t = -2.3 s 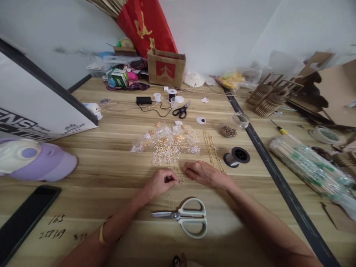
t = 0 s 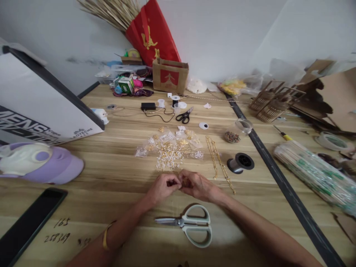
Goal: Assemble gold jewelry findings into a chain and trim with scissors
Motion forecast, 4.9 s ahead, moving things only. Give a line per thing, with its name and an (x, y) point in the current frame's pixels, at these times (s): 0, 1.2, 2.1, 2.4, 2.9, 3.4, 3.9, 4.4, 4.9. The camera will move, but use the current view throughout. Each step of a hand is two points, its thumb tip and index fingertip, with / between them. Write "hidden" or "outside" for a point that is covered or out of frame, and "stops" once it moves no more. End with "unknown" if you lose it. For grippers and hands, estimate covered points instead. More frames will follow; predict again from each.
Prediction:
small gold bead: hidden hidden hidden hidden hidden (194, 178) (179, 186) (177, 185) (175, 185)
left hand: (180, 186)/(181, 188) (176, 185)/(177, 187) (176, 185)/(175, 188) (176, 185)/(175, 187) (177, 185)/(175, 187) (176, 186)/(175, 188) (177, 186)/(176, 188) (176, 184)/(175, 187) (174, 184)/(173, 187)
right hand: (184, 190)/(180, 184) (181, 188)/(180, 187) (193, 177)/(194, 180) (195, 179)/(198, 182) (199, 177)/(199, 180) (198, 180)/(201, 183) (183, 189)/(180, 182) (180, 187)/(179, 189) (179, 186)/(178, 189)

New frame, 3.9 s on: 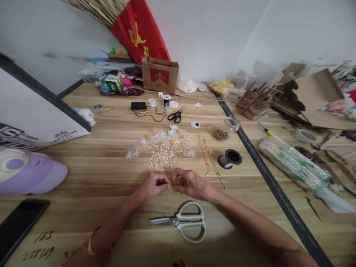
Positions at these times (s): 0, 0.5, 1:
right hand: (176, 188)/(173, 181) (174, 187)/(173, 188) (173, 186)/(171, 189)

